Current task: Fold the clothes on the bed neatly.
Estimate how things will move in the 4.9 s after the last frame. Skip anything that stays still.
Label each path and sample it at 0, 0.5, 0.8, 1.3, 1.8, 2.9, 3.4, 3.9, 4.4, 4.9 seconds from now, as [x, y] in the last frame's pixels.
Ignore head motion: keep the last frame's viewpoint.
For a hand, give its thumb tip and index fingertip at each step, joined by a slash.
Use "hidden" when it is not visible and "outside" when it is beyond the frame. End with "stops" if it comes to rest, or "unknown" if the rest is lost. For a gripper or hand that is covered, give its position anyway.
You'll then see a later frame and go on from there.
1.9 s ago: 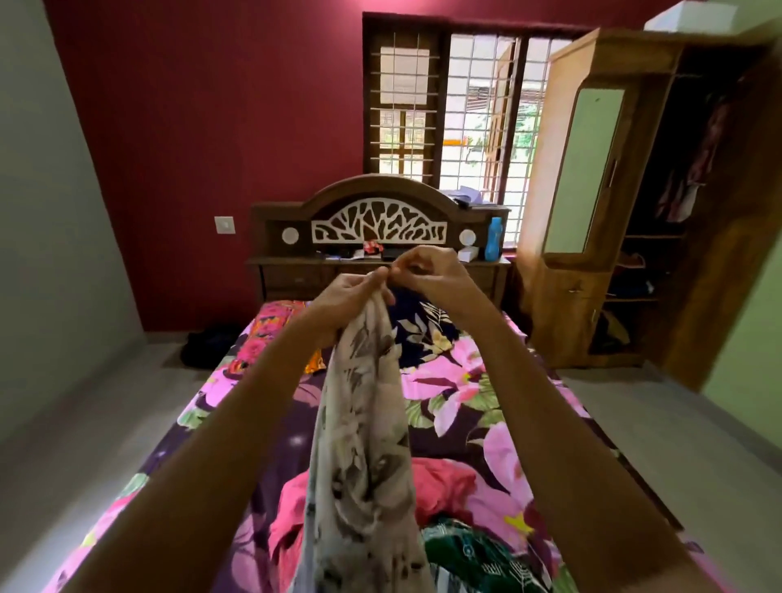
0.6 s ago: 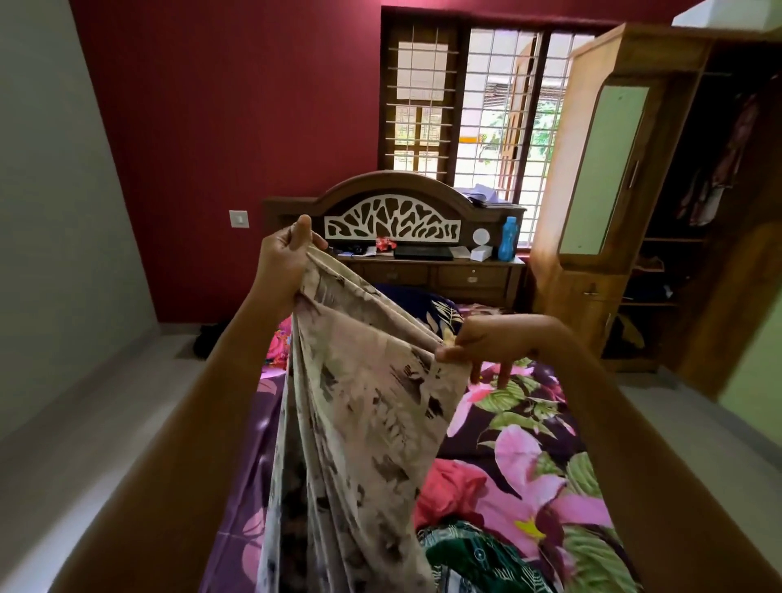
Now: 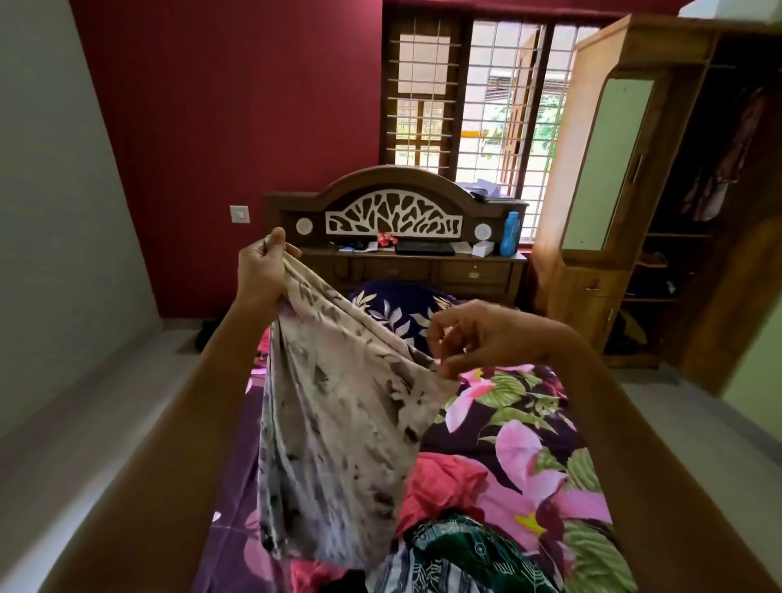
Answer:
white floral-print garment: [342, 416] [282, 430] [289, 438] [323, 419] [356, 430] [407, 404] [346, 386] [261, 425] [160, 418] [151, 382]
left hand: [277, 225]/[297, 255] [273, 222]/[293, 253] [263, 228]/[282, 261] [217, 220]/[243, 249] [355, 260]/[359, 259] [328, 384]/[353, 377] [253, 239]/[269, 236] [64, 287]/[62, 300] [35, 268]/[41, 271] [24, 423]/[33, 423]
right hand: [440, 374]/[433, 357] [349, 403]/[340, 379] [338, 420]/[331, 392] [417, 288]/[415, 282] [369, 287]/[362, 276] [459, 241]/[456, 231] [484, 229]/[482, 232] [363, 237]/[349, 240] [261, 266]/[256, 265] [261, 366]/[257, 372]

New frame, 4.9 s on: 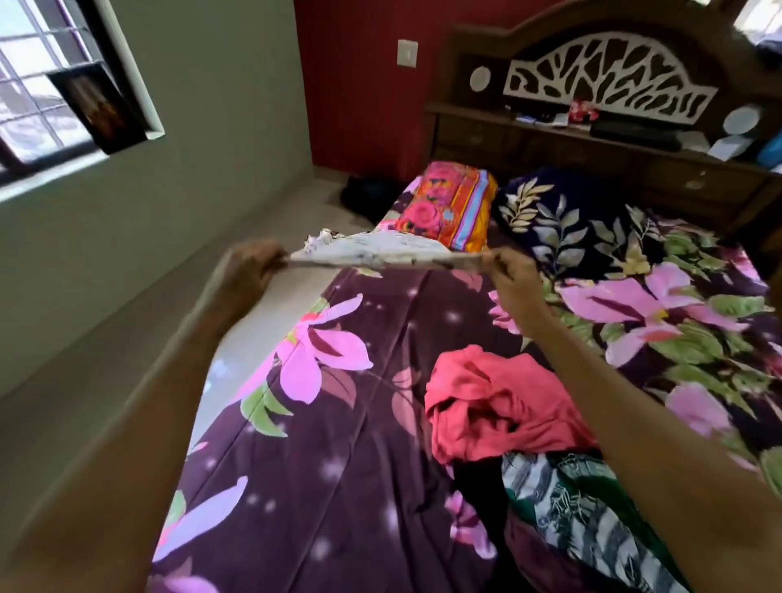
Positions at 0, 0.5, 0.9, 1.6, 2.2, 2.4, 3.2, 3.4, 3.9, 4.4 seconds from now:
white floral-print garment: [376, 251] [365, 434] [367, 532] [364, 465] [367, 511] [370, 582] [370, 553] [370, 581] [377, 563] [377, 564]
left hand: [274, 264]/[277, 264] [281, 559]/[286, 563] outside outside/[329, 548] outside outside outside outside [335, 540]/[342, 504] outside/[365, 575]
right hand: [487, 262]/[478, 267] [454, 551]/[445, 552] outside [419, 592]/[412, 552] outside outside outside outside [447, 540]/[443, 520] [429, 581]/[441, 576]

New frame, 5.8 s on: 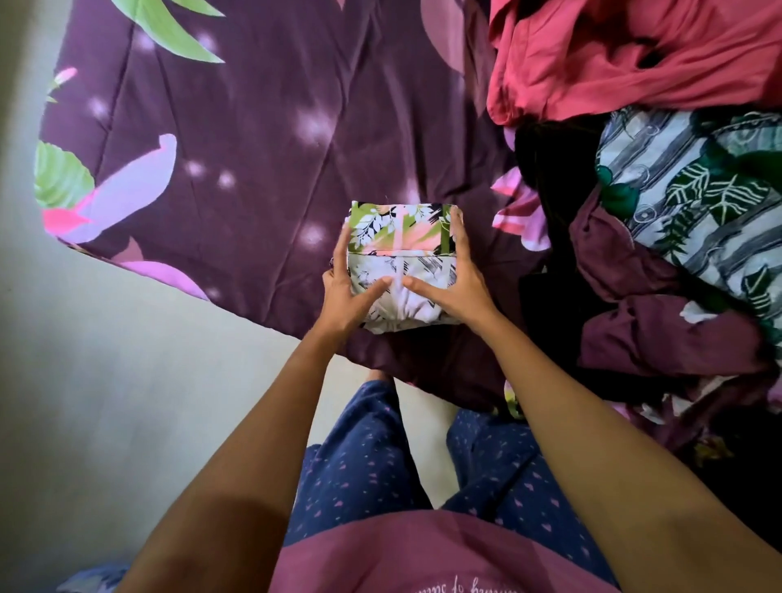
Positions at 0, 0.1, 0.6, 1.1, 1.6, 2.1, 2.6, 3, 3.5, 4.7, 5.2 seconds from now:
white floral-print garment: [401, 264] [403, 266] [535, 299] outside outside outside outside outside hidden hidden hidden
green and white striped floral garment: [699, 198] [699, 198] [699, 198] [699, 198] [699, 198] [699, 198] [711, 215] outside hidden hidden hidden
left hand: [391, 276]/[351, 221] [393, 284]/[379, 233] [516, 308]/[527, 253] outside outside outside [733, 287]/[770, 251] outside unknown
right hand: [404, 283]/[450, 211] [407, 281]/[438, 216] [542, 309]/[576, 256] outside outside outside [772, 320]/outside outside unknown

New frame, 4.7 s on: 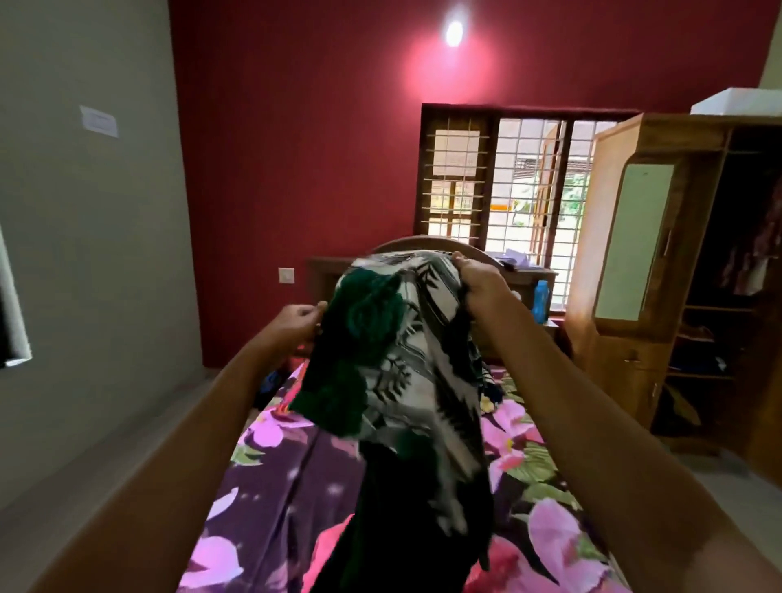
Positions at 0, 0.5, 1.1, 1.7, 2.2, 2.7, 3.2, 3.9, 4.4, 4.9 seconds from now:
green and white striped floral garment: [403, 416] [394, 407] [416, 423] [409, 471] [439, 473] [401, 446] [392, 474] [379, 458] [420, 474] [415, 455]
left hand: [329, 303]/[333, 326] [356, 389]/[354, 403] [335, 257]/[348, 267] [369, 371]/[367, 377] [446, 371]/[421, 356] [377, 289]/[384, 289] [344, 341]/[356, 345] [335, 311]/[351, 316] [330, 328]/[338, 331] [329, 326]/[333, 328]
right hand: [446, 255]/[437, 271] [457, 259]/[451, 260] [474, 348]/[479, 356] [488, 353]/[492, 352] [447, 332]/[447, 342] [462, 390]/[469, 387] [471, 381]/[461, 386] [491, 374]/[446, 382] [525, 379]/[533, 366] [543, 384]/[531, 388]

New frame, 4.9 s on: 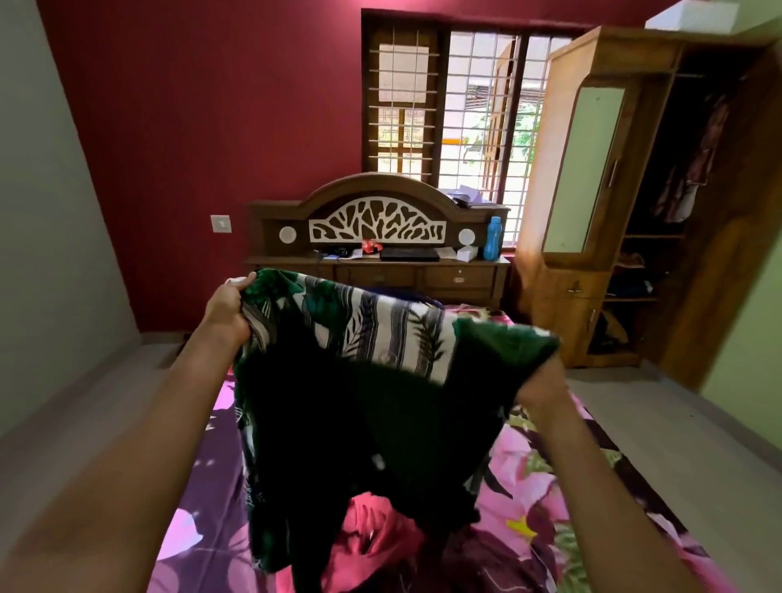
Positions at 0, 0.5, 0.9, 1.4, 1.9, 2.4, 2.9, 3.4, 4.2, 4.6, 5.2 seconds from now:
green and white striped floral garment: [373, 410] [374, 457] [361, 498] [364, 406] [361, 455] [327, 452] [264, 438] [313, 441] [272, 458] [311, 438] [355, 429]
left hand: [257, 276]/[262, 278] [273, 326]/[266, 337] [245, 387]/[231, 373] [231, 255]/[235, 272] [389, 311]/[369, 324] [295, 342]/[358, 293] [195, 290]/[240, 283] [254, 313]/[295, 309] [200, 324]/[243, 316] [209, 333]/[241, 325] [369, 353]/[368, 293]
right hand: [510, 324]/[497, 330] [524, 386]/[537, 365] [489, 389]/[497, 378] [503, 271]/[516, 272] [374, 329]/[353, 326] [350, 379]/[345, 348] [384, 347]/[407, 342] [347, 338]/[335, 340] [390, 400]/[387, 376] [391, 355]/[391, 356] [346, 321]/[339, 307]

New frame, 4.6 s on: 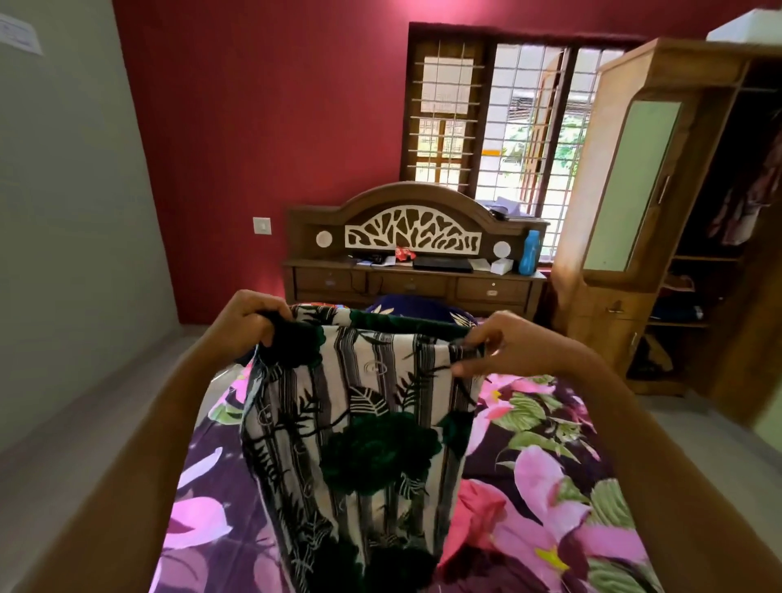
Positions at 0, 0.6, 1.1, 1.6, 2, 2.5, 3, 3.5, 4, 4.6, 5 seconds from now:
green and white striped floral garment: [360, 446] [403, 441] [410, 439] [429, 429] [358, 404] [238, 457] [168, 390] [175, 430] outside outside outside
left hand: [268, 336]/[298, 330] [420, 366]/[421, 306] [393, 365]/[409, 322] [329, 357]/[331, 351] [281, 319]/[275, 284] [39, 329]/[83, 316] [71, 279]/[71, 279] [56, 494]/[70, 475] outside outside outside
right hand: [443, 370]/[442, 371] [397, 332]/[391, 318] [443, 304]/[441, 296] [479, 294]/[487, 266] [463, 247]/[450, 248] [331, 282]/[321, 295] [238, 271]/[254, 288] [270, 443]/[264, 438] outside outside outside

